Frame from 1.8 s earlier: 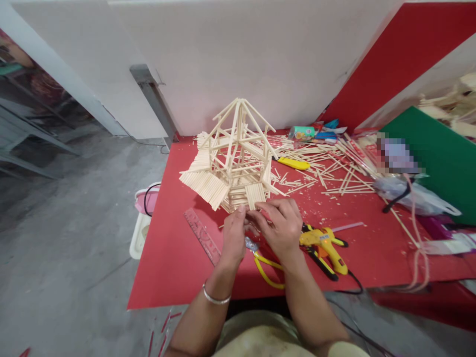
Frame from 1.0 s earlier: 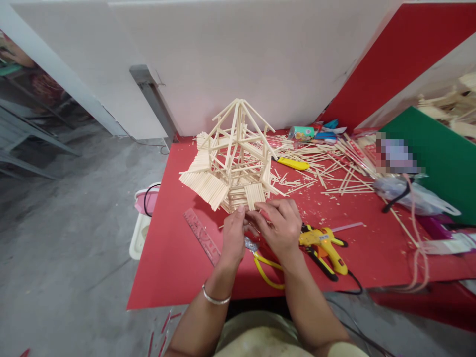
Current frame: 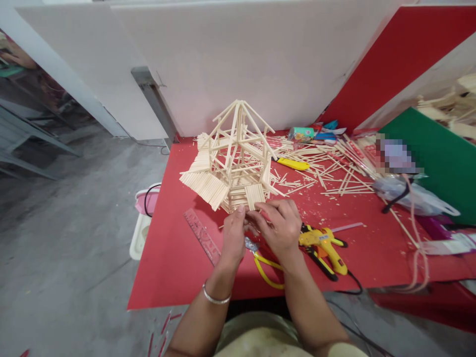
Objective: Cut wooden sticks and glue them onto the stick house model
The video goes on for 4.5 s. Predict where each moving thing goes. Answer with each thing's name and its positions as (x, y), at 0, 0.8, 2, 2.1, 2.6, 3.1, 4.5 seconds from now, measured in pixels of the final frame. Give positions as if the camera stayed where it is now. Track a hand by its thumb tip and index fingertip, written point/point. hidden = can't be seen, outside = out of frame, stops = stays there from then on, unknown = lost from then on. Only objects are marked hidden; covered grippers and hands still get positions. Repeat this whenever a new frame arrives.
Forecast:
left hand: (243, 206)/(254, 211) (243, 206)/(255, 213) (243, 206)/(254, 211) (242, 206)/(254, 209) (236, 204)/(250, 212) (226, 227)/(232, 231) (236, 231)/(234, 245)
right hand: (255, 211)/(256, 205) (255, 211)/(256, 205) (255, 212)/(257, 205) (254, 213)/(257, 206) (276, 221)/(277, 213) (281, 231)/(277, 230) (244, 250)/(242, 235)

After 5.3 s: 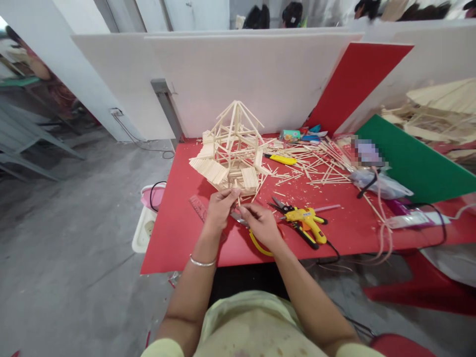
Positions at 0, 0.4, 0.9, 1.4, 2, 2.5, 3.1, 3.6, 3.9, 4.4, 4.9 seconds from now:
yellow hot glue gun: (306, 217) (306, 217) (306, 217) (306, 217) (306, 217) (306, 217) (306, 217) (306, 217) (306, 217) (314, 211) (323, 199)
short wooden stick: (238, 196) (241, 191) (242, 190) (243, 189) (243, 189) (243, 190) (242, 202) (260, 230) (270, 232) (263, 205) (258, 202)
left hand: (241, 189)/(243, 195) (241, 180)/(242, 187) (242, 179)/(240, 190) (243, 179)/(240, 191) (243, 179)/(243, 190) (243, 179)/(242, 191) (243, 195)/(240, 205) (261, 235)/(264, 238) (269, 231)/(272, 236) (264, 205)/(262, 207) (260, 203)/(258, 205)
right hand: (241, 208)/(235, 210) (244, 195)/(238, 200) (245, 193)/(240, 197) (245, 193)/(241, 198) (245, 190)/(244, 198) (245, 190)/(243, 197) (245, 205)/(246, 212) (266, 236)/(267, 242) (279, 233)/(279, 234) (324, 220)/(325, 215) (294, 226)/(304, 206)

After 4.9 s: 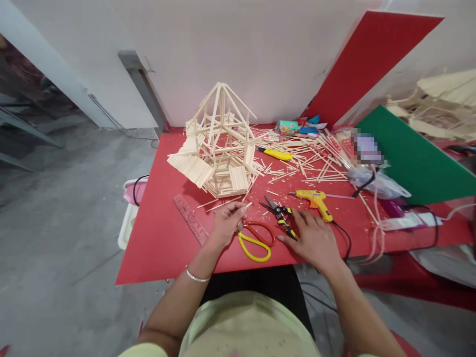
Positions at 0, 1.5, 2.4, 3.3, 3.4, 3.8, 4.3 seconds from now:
black and yellow snips: (281, 214) (274, 233) (277, 247) (277, 247) (278, 248) (277, 255) (278, 257)
short wooden stick: (246, 206) (254, 215) (254, 234) (250, 230) stops
left hand: (248, 208)/(246, 209) (254, 216)/(254, 221) (258, 237)/(254, 246) (249, 231)/(253, 238) stops
right hand: (284, 231)/(296, 209) (283, 253)/(278, 222) (282, 261)/(278, 232) (283, 264)/(274, 232) (283, 264)/(274, 233) (285, 271)/(269, 243) (286, 276)/(266, 252)

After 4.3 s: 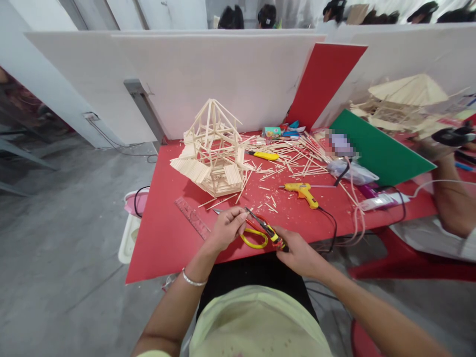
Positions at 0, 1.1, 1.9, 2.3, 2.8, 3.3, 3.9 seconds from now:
black and yellow snips: (271, 233) (282, 214) (278, 210) stops
scissors with red and yellow handles: (248, 231) (248, 231) (244, 227) (261, 221) (255, 224) (257, 227) (258, 227)
short wooden stick: (248, 211) (236, 205) (230, 211) (234, 209) (232, 212) (235, 212) (236, 213)
left hand: (248, 213)/(249, 222) (242, 206)/(240, 207) (231, 210)/(232, 210) (234, 210)/(236, 211) (236, 213)/(238, 215) (238, 215)/(240, 225) (238, 215)/(239, 225)
right hand: (281, 252)/(263, 234) (290, 226)/(293, 212) (258, 233)/(252, 218) (258, 230)/(260, 207) (251, 235)/(253, 214) (253, 237)/(254, 221) (255, 239)/(254, 221)

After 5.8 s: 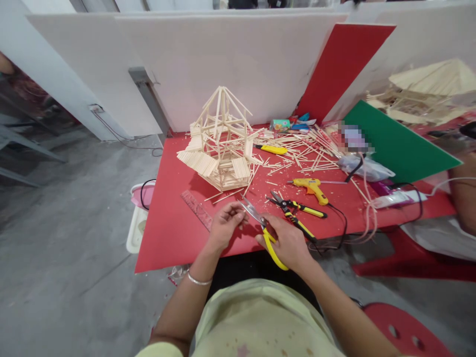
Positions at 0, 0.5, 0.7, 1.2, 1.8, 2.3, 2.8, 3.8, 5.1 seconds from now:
scissors with red and yellow handles: (263, 225) (265, 225) (265, 224) (266, 225) (268, 224) (268, 220) (251, 217) stops
short wooden stick: (242, 207) (244, 208) (244, 208) (245, 207) (245, 210) (246, 210) (249, 207) (258, 220) (230, 179)
left hand: (245, 213)/(243, 211) (246, 214)/(249, 217) (246, 214)/(250, 217) (246, 214)/(249, 219) (248, 214)/(248, 222) (246, 211)/(249, 213) (246, 206)/(246, 208) (255, 209)/(249, 211) (236, 172)/(234, 179)
right hand: (259, 234)/(262, 217) (262, 235)/(264, 218) (262, 234)/(264, 218) (264, 235)/(266, 218) (269, 229)/(270, 215) (266, 228)/(272, 213) (260, 217)/(255, 211) (264, 232)/(256, 226) (255, 192)/(249, 191)

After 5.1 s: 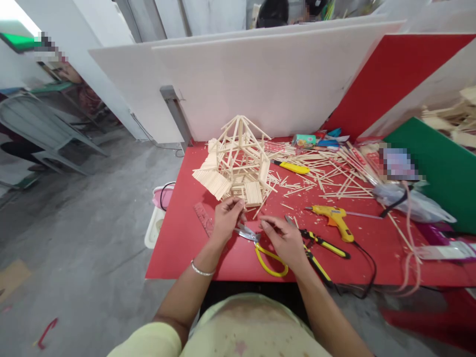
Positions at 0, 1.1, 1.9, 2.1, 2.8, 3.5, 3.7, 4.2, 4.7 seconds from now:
scissors with red and yellow handles: (258, 243) (258, 243) (259, 241) (260, 241) (278, 247) (276, 248) (276, 248) (278, 254) (279, 254)
short wooden stick: (239, 205) (242, 204) (252, 223) (247, 225) (258, 231) (258, 231) (258, 230) (253, 229) (256, 234)
left hand: (246, 200)/(244, 204) (250, 197)/(246, 201) (254, 229)/(251, 230) (250, 227)/(248, 235) (258, 236)/(263, 235) (259, 236)/(266, 236) (260, 236)/(267, 237) (256, 241)/(263, 242) (261, 237)/(263, 246)
right hand: (264, 224)/(258, 220) (262, 227)/(257, 224) (275, 254)/(266, 235) (273, 252)/(268, 232) (273, 260)/(275, 235) (273, 261)/(271, 244) (272, 261)/(271, 244) (274, 265)/(272, 250) (274, 267)/(274, 247)

